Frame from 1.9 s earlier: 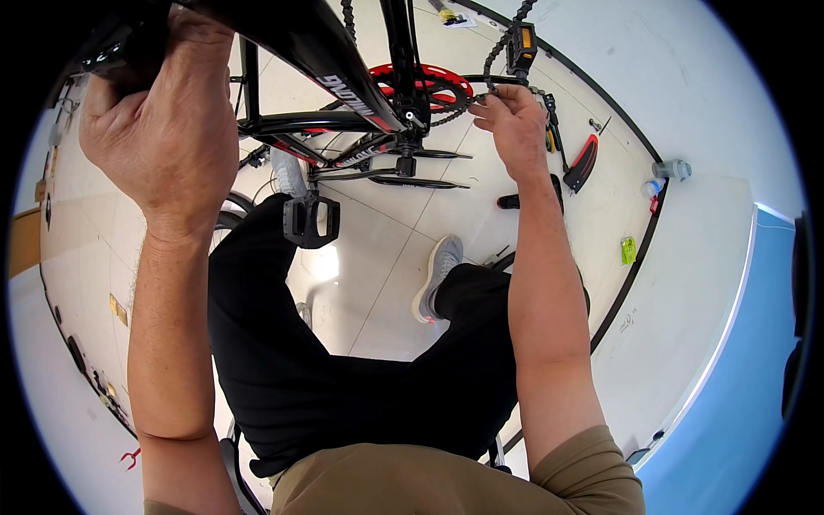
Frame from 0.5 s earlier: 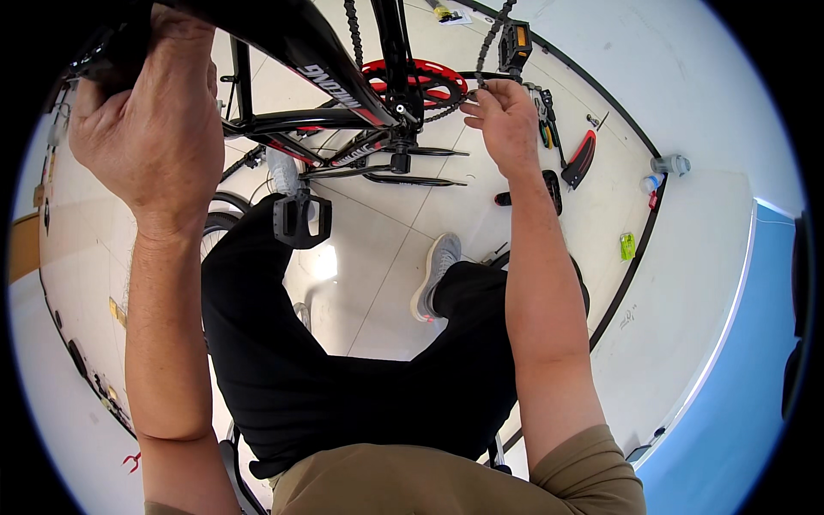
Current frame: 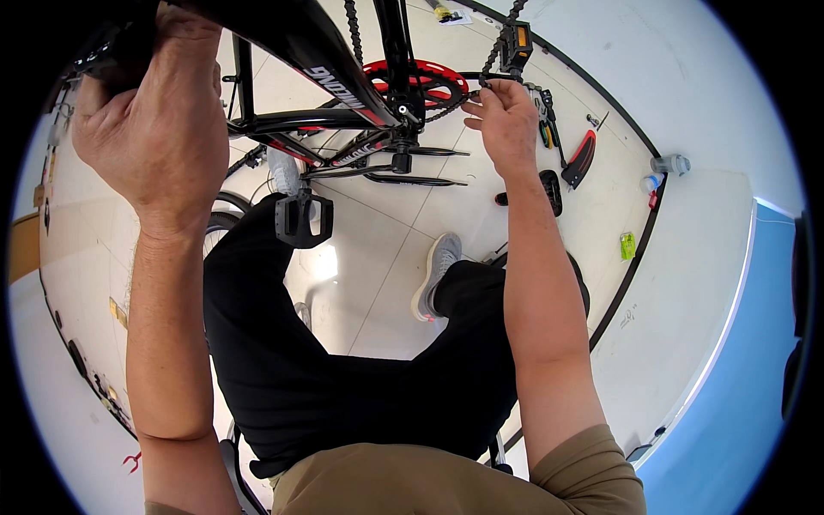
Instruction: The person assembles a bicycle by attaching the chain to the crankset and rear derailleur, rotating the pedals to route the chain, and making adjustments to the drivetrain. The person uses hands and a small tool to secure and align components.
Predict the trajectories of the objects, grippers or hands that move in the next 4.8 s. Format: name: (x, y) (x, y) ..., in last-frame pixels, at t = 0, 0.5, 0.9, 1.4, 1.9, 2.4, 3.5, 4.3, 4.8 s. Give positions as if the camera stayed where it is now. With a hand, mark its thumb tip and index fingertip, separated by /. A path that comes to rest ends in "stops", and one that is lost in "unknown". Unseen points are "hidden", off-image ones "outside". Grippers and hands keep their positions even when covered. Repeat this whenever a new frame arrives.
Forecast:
black and red bicycle frame: (355, 97) (355, 97) (355, 96) (356, 95) (356, 96) (355, 95) (357, 94) (336, 73) (344, 86)
bicycle chain: (485, 70) (462, 69) (459, 67) (467, 69) (455, 63) (454, 62) (498, 26) outside outside
black pedal with crank arm: (304, 219) (303, 220) (305, 220) (305, 221) (306, 220) (304, 218) (310, 232) (263, 269) (273, 261)
left hand: (190, 21)/outside (196, 23)/outside (197, 17)/outside (193, 19)/outside (187, 27)/(193, 3) (188, 26)/(192, 3) (217, 17)/(221, 16) (303, 4)/outside (258, 36)/(246, 30)
right hand: (484, 92)/(482, 86) (471, 90)/(471, 83) (469, 87)/(468, 84) (458, 89)/(464, 83) (457, 84)/(461, 75) (451, 81)/(455, 74) (493, 108)/(489, 94) (446, 231)/(442, 220) (463, 146)/(467, 135)

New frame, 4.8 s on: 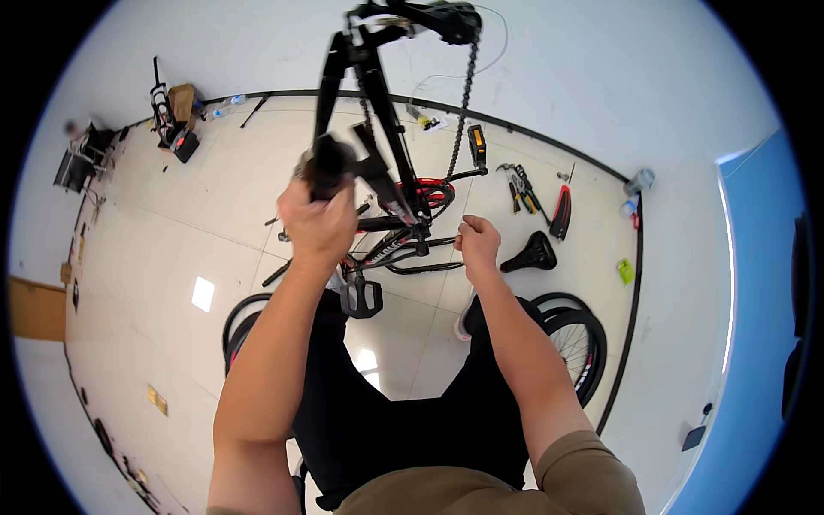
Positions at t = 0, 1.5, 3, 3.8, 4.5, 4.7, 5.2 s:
black and red bicycle frame: (390, 200) (401, 216) (403, 218) (396, 220) (386, 213) stops
bicycle chain: (461, 126) (447, 173) (453, 167) (460, 166) (445, 133) (429, 130) (419, 126)
black pedal with crank arm: (360, 297) (407, 258) (412, 255) (405, 251) (375, 264) (377, 268) (388, 269)
left hand: (342, 172)/(335, 168) (318, 181)/(303, 215) (312, 183)/(306, 218) (318, 178)/(306, 213) (342, 194)/(331, 202) (341, 194)/(331, 199) (337, 187)/(330, 198)
right hand: (461, 228)/(462, 220) (486, 185)/(473, 194) (502, 174)/(484, 182) (489, 164)/(470, 173) (442, 141)/(432, 158) (426, 140)/(419, 155) (418, 137)/(414, 142)

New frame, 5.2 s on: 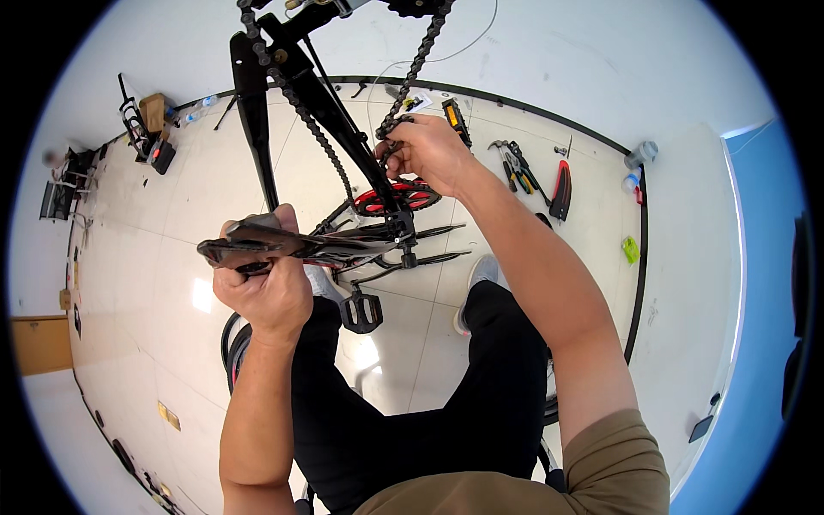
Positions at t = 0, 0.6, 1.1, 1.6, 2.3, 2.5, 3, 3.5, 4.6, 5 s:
black and red bicycle frame: (360, 242) (359, 240) (358, 238) (360, 236) (347, 232) (365, 219) (354, 212) (347, 226) stops
bicycle chain: (390, 118) (385, 118) (396, 121) (419, 125) (412, 122) (435, 107) (429, 99) (423, 118) (427, 122) (429, 121)
black pedal with crank arm: (362, 312) (361, 308) (363, 306) (365, 306) (354, 333) (359, 338) (349, 345) (357, 307) (331, 315) (328, 315)
left hand: (290, 219)/(282, 236) (289, 213)/(282, 233) (284, 208)/(280, 238) (283, 210)/(276, 226) (279, 207)/(276, 205) (307, 193)/(297, 192) (313, 180)/(292, 169) (278, 201)/(274, 203) (262, 202)/(265, 204) (253, 196)/(264, 207)
right hand: (390, 132)/(386, 138) (363, 144)/(360, 156) (363, 147)/(358, 166) (378, 134)/(374, 160) (420, 281)/(418, 278) (419, 305)/(418, 300) (391, 325)/(399, 314) (366, 315)/(382, 302) (340, 320)/(346, 318) (339, 322)/(344, 320)

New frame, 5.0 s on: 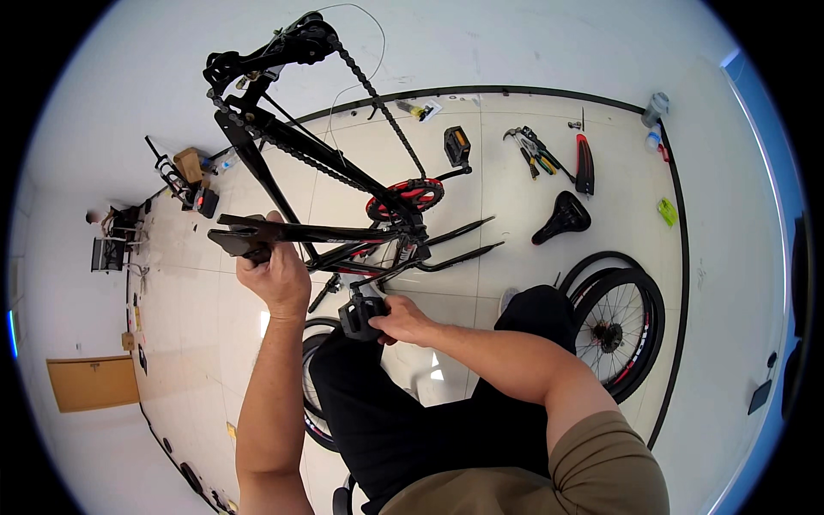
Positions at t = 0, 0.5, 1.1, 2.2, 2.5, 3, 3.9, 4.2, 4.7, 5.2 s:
black pedal with crank arm: (364, 315) (363, 315) (364, 314) (396, 300) (409, 294) (421, 286) (468, 267) (473, 264) (495, 256) (495, 258)
left hand: (270, 220)/(280, 226) (276, 220)/(281, 221) (278, 223)/(279, 213) (283, 218)/(287, 229) (283, 216)/(286, 225) (284, 215)/(285, 221) (293, 206)/(289, 219) stops
right hand: (374, 320)/(380, 319) (370, 323)/(377, 316) (374, 320)/(378, 316) (415, 299)/(411, 298) (429, 291)/(421, 290) (441, 282)/(429, 285) (482, 268)/(467, 265) (487, 265)/(473, 260) (505, 260)/(490, 255) (502, 248)/(515, 229)

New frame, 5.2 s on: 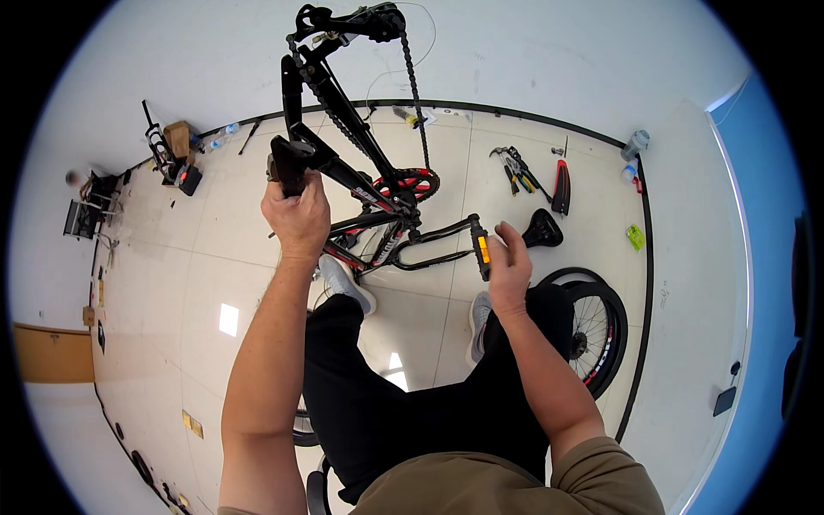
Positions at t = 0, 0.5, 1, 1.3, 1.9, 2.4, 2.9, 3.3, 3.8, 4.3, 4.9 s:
black pedal with crank arm: (482, 250) (487, 248) (488, 249) (489, 249) (487, 247) (484, 254) (481, 255) (479, 257) (468, 260) (452, 265) (427, 274)
right hand: (490, 240)/(501, 227) (480, 255)/(490, 237) (480, 255)/(493, 238) (481, 259)/(501, 243) (483, 250)/(493, 247) (476, 259)/(492, 248) (473, 261)/(486, 253) (469, 263)/(480, 256) (463, 268)/(469, 266) (449, 280)/(456, 268) (424, 289)/(426, 285)

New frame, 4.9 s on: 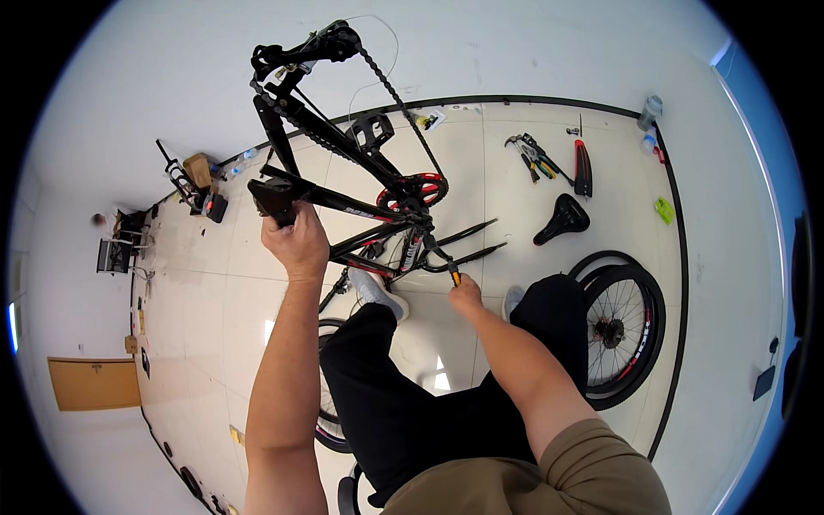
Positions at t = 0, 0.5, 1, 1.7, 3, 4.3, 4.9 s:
bicycle chain: (409, 118) (392, 99) (406, 118) (402, 116) (406, 118) stops
black pedal with crank arm: (455, 274) (425, 286) (399, 296) (375, 296) (394, 280) (479, 249) (501, 244)
right hand: (453, 289)/(455, 285) (428, 298)/(430, 295) (398, 307)/(405, 305) (377, 307)/(382, 306) (397, 283)/(402, 279) (479, 249)/(482, 241) (499, 242)/(503, 240)

